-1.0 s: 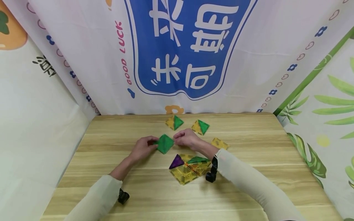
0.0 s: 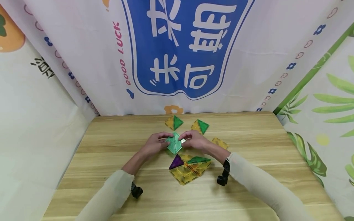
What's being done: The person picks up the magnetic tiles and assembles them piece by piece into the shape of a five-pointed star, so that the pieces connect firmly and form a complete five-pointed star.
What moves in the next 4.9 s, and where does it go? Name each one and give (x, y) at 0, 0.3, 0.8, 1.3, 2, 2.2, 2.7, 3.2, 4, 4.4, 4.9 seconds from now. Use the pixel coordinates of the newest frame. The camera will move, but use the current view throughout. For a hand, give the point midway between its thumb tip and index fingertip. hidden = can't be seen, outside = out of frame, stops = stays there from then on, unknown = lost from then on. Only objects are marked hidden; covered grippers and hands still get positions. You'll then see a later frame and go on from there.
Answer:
green magnetic tile pair: (175, 144) (181, 145) (186, 150) (187, 152) (187, 154) (187, 154) (196, 157) (199, 160) stops
left hand: (167, 140) (173, 141) (178, 145) (179, 149) (176, 160) (179, 163) (180, 160) (181, 161) (162, 123) stops
right hand: (175, 143) (182, 146) (188, 150) (187, 153) (182, 149) (182, 150) (190, 154) (193, 159) (177, 123) (176, 124) (174, 129)

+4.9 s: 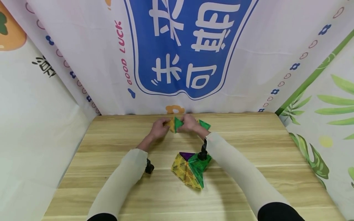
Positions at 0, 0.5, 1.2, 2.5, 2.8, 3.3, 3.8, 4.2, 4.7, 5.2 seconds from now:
green magnetic tile pair: (200, 161) (200, 161) (200, 161) (200, 161) (200, 161) (202, 163) (202, 174) (203, 181) stops
yellow-green magnetic tile pair: (175, 125) (175, 129) (181, 137) (187, 150) (187, 150) (189, 152) (200, 156) (206, 164) stops
left hand: (165, 123) (165, 127) (170, 134) (178, 149) (179, 151) (185, 159) (187, 160) (192, 164) (197, 145) (201, 142)
right hand: (175, 129) (175, 129) (181, 136) (188, 149) (185, 143) (186, 147) (199, 153) (206, 161) (218, 146) (212, 145)

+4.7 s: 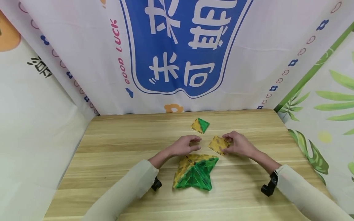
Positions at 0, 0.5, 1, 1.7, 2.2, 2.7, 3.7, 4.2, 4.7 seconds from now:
yellow-green magnetic tile pair: (206, 162) (206, 162) (206, 162) (206, 162) (206, 162) (206, 162) (206, 162) (206, 162) (209, 169)
yellow magnetic tile pair: (219, 145) (214, 143) (211, 143) (208, 143) (201, 143) (193, 147) (193, 151) (194, 152) (201, 153)
left hand: (196, 143) (200, 141) (200, 140) (197, 139) (191, 139) (183, 142) (182, 152) (183, 170) (179, 169)
right hand: (217, 144) (211, 143) (207, 144) (205, 142) (199, 141) (193, 146) (193, 149) (190, 149) (196, 150)

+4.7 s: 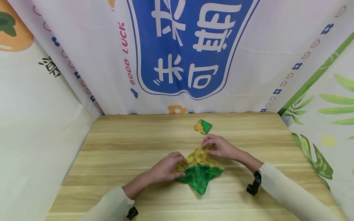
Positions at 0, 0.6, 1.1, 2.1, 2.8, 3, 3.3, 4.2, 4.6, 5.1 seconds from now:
green magnetic tile pair: (199, 182) (191, 179) stops
yellow-green magnetic tile pair: (211, 170) (209, 178) stops
yellow magnetic tile pair: (203, 154) (208, 160) stops
yellow-green magnetic tile pair: (203, 127) (203, 127) (203, 127) (202, 128) (200, 134) (200, 134) (201, 134) (194, 142) (194, 149) (194, 152)
left hand: (181, 169) (180, 162) (181, 135) (190, 128) (191, 130) (191, 130) (192, 131) (185, 138) (184, 146) (184, 151)
right hand: (199, 151) (208, 158) (207, 134) (201, 130) (197, 136) (197, 137) (198, 137) (195, 142) (195, 149) (194, 150)

